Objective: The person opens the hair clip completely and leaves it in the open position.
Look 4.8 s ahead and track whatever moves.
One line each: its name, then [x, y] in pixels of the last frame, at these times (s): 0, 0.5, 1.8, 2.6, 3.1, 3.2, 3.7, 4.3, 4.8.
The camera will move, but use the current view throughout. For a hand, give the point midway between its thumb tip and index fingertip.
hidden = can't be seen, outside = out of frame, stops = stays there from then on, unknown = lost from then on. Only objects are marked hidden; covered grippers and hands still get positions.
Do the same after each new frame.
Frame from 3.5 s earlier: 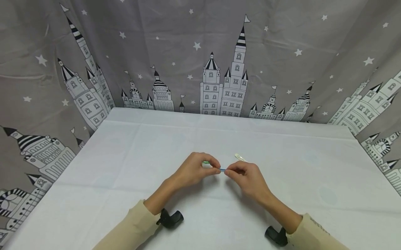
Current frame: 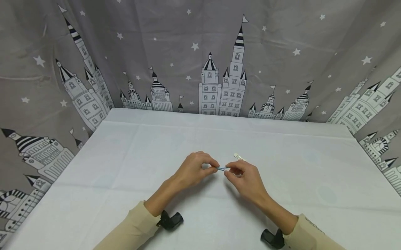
left hand: [211, 169] [210, 165] [209, 163] [209, 164] [209, 164] [209, 164] [209, 163] [211, 159] [219, 161]
right hand: [217, 171] [217, 166] [216, 165] [217, 165] [217, 165] [217, 165] [217, 165] [220, 163] [226, 167]

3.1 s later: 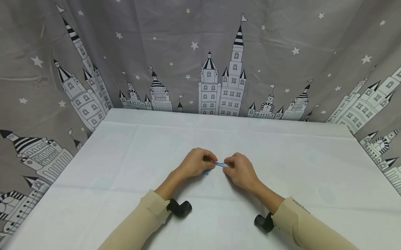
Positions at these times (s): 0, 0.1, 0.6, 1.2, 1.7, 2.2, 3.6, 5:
left hand: [208, 164] [208, 164] [209, 164] [210, 159] [219, 161] [226, 171] [228, 179] [229, 180]
right hand: [216, 166] [216, 166] [217, 165] [219, 163] [225, 167] [231, 175] [240, 179] [239, 181]

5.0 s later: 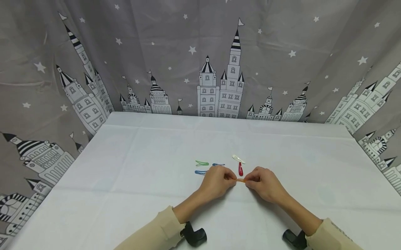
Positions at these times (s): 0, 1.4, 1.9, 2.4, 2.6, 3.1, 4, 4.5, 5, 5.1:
orange snap hair clip: [241, 181] [228, 184] [224, 186] [225, 187] [226, 189] [225, 190] [222, 185] [224, 184] [224, 177] [223, 175]
left hand: [228, 181] [219, 186] [216, 187] [216, 188] [216, 189] [214, 191] [214, 186] [215, 184] [213, 177] [212, 175]
right hand: [238, 182] [224, 186] [218, 187] [219, 189] [219, 190] [218, 191] [218, 188] [221, 186] [220, 180] [219, 178]

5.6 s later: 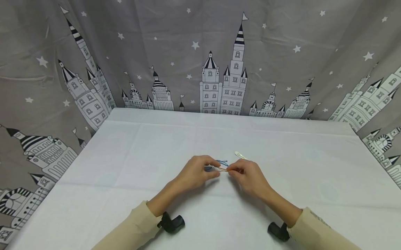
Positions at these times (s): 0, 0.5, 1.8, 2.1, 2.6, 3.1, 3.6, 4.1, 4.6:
left hand: [213, 169] [211, 171] [210, 172] [210, 172] [210, 173] [211, 172] [217, 166] [225, 160] [226, 161]
right hand: [220, 171] [219, 172] [221, 173] [221, 174] [221, 173] [223, 169] [236, 165] [237, 168] [238, 169]

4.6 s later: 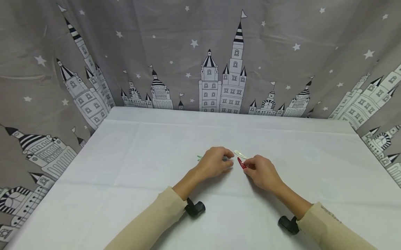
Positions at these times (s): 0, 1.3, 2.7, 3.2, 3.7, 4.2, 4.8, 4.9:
red snap hair clip: [241, 163] [240, 166] [240, 165] [239, 162] [239, 165] [232, 174] [233, 180] [233, 181]
left hand: [225, 159] [227, 162] [227, 164] [227, 161] [227, 164] [222, 174] [223, 181] [223, 182]
right hand: [237, 168] [238, 167] [238, 168] [236, 165] [233, 167] [225, 176] [227, 181] [227, 182]

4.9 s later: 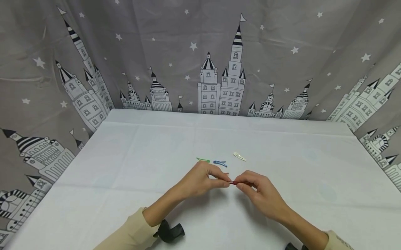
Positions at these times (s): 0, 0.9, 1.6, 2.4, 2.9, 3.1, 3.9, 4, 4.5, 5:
red snap hair clip: [233, 183] [232, 187] [233, 185] [238, 173] [241, 166] stops
left hand: [222, 184] [221, 188] [222, 186] [227, 175] [230, 167] stops
right hand: [227, 184] [226, 189] [227, 186] [234, 174] [238, 166] stops

